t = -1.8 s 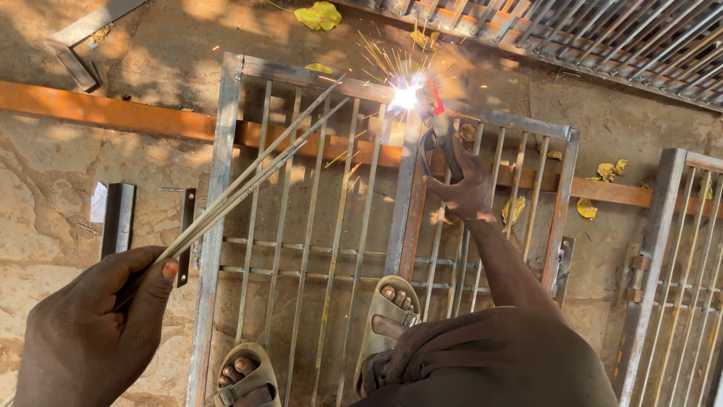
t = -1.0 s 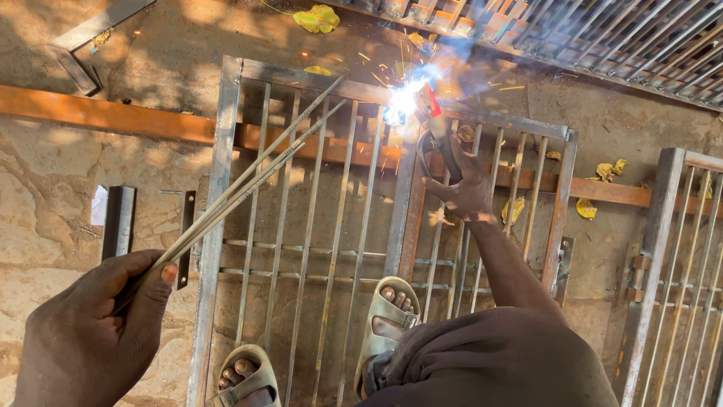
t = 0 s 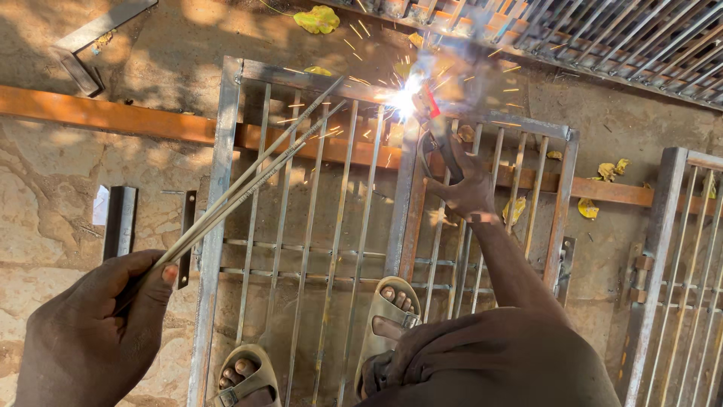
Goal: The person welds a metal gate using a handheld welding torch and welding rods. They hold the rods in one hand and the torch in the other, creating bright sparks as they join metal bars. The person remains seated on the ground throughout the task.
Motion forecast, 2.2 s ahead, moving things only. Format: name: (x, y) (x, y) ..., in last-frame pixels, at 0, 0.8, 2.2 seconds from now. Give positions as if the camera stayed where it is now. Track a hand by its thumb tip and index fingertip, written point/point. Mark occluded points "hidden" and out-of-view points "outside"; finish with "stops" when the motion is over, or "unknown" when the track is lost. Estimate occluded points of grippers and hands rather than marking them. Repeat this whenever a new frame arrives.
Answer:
bunch of welding rods: (235, 197) (229, 186) (256, 154)
black and red welding torch (electrode holder): (438, 131) (470, 125) (383, 107)
left hand: (169, 276)/(153, 266) (153, 274)/(136, 264) (239, 226)/(239, 219)
right hand: (426, 185)/(457, 136) (444, 171)/(485, 131) (363, 140)/(394, 109)

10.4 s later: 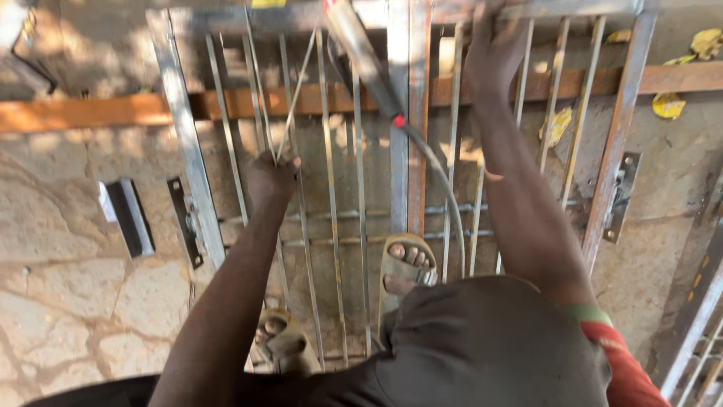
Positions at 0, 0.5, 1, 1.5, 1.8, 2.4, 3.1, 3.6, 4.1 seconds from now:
bunch of welding rods: (271, 96) (210, 107) outside outside outside outside outside outside outside
black and red welding torch (electrode holder): (361, 57) (361, 57) (366, 24) outside outside (239, 28) stops
left hand: (299, 161)/(285, 168) (284, 168)/(278, 164) (18, 321)/(77, 312) outside outside outside outside outside/(140, 405) outside/(149, 404)
right hand: (479, 9)/(478, 10) (327, 191)/(325, 186) (378, 80)/(405, 39) outside outside (243, 90)/(274, 28) (245, 87)/(268, 8) stops

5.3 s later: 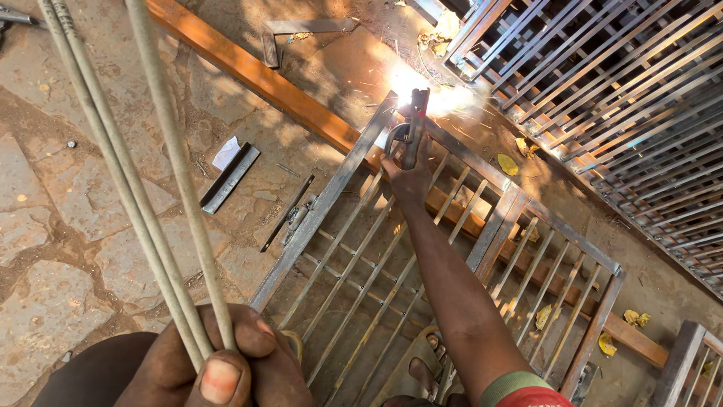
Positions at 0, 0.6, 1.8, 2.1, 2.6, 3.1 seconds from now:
bunch of welding rods: (152, 198) (160, 190) (170, 187) (178, 187) (174, 182) (167, 185)
left hand: (224, 371)/(257, 335) (225, 352)/(257, 324) (234, 342)/(269, 312) (237, 339)/(272, 308) (237, 331)/(275, 302) (233, 323)/(270, 295)

